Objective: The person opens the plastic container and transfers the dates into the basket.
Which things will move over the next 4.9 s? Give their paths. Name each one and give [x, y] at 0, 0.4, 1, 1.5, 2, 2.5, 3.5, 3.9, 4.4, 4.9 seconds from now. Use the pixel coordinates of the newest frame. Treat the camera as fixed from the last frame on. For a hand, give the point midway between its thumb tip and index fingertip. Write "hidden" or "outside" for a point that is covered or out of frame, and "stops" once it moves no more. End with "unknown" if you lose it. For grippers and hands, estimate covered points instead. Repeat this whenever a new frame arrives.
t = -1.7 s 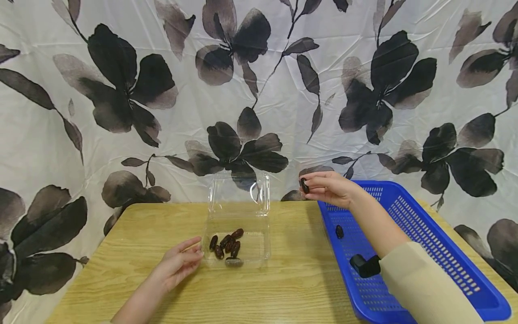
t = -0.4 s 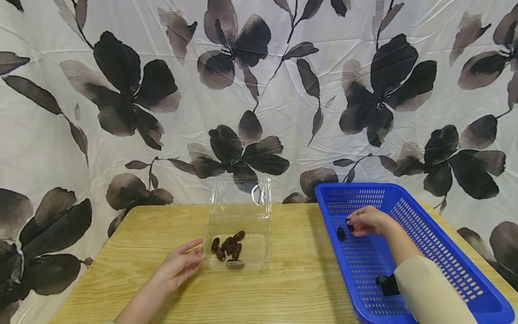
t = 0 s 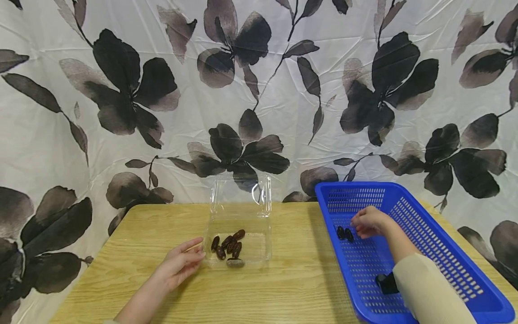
dark brown date: [237, 249] [237, 249] [237, 249] [237, 249] [237, 249] [237, 249] [243, 251] [242, 235] [260, 213] [301, 198]
right hand: [343, 225] [333, 210] [303, 190] [260, 211] [239, 234] [232, 247] [232, 242] [233, 230] [251, 209] [291, 191]

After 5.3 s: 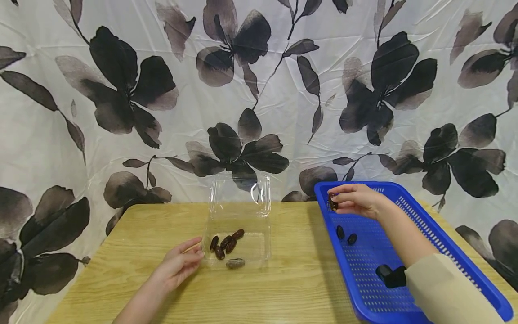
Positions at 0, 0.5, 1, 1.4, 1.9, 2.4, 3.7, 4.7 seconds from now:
dark brown date: [333, 203] [353, 215] [363, 231] [360, 238] stops
right hand: [321, 196] [339, 210] [351, 227] [355, 231] [330, 200] [294, 193] [229, 230] [225, 259]

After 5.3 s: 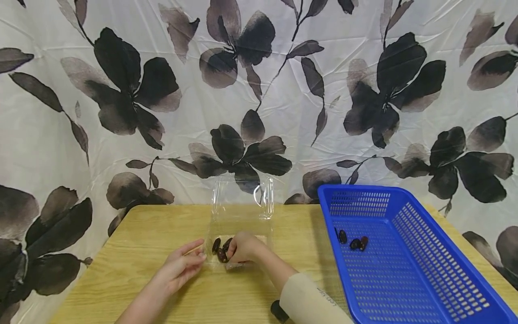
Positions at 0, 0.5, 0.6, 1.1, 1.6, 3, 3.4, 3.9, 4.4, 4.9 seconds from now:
dark brown date: [235, 265] [237, 256] [237, 252] [239, 232] [244, 218] [334, 205] [346, 220] [355, 227] [352, 233] [353, 236]
right hand: [222, 262] [224, 251] [225, 247] [230, 229] [233, 213] [321, 200] [332, 214] [341, 222] [344, 224] [326, 198]

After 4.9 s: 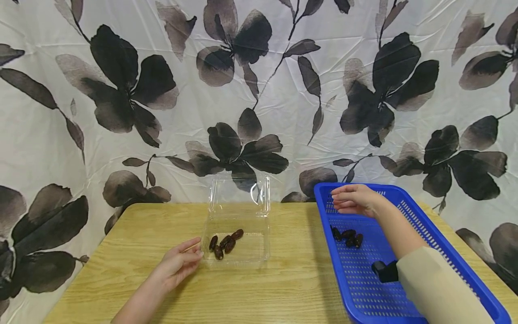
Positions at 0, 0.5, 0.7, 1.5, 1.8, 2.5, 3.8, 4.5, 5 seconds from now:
dark brown date: [229, 246] [229, 246] [229, 246] [229, 246] [229, 248] [235, 250] [237, 216] [272, 197] [298, 197]
right hand: [322, 197] [282, 190] [263, 198] [230, 240] [224, 245] [226, 245] [229, 211] [264, 192] [289, 192]

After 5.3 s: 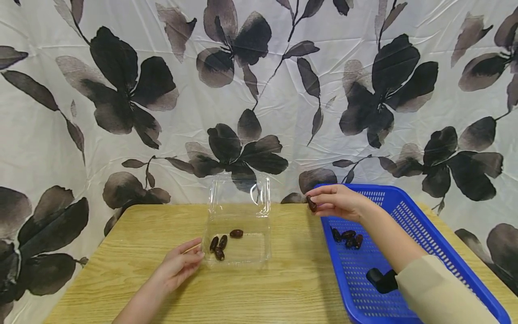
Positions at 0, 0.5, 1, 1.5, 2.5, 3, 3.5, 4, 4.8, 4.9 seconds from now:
dark brown date: [312, 203] [330, 211] [340, 221] [344, 236] [339, 250] stops
right hand: [300, 197] [320, 206] [329, 215] [331, 230] [337, 237] [324, 201] [281, 184] [235, 208] [227, 231] [229, 233]

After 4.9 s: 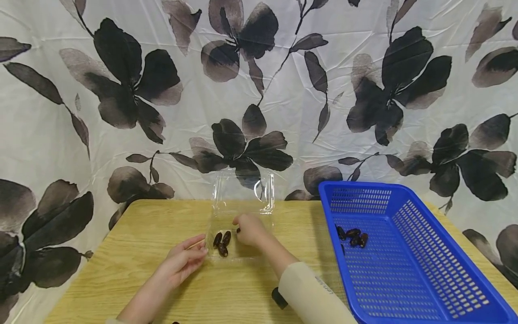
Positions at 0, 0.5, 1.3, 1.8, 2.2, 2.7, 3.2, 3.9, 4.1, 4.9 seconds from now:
dark brown date: [240, 230] [244, 233] [247, 231] [247, 222] [253, 211] [278, 197] [311, 195] [344, 206] [347, 212] [357, 228]
right hand: [232, 229] [242, 237] [237, 229] [238, 218] [245, 206] [269, 192] [301, 191] [330, 200] [336, 207] [345, 223]

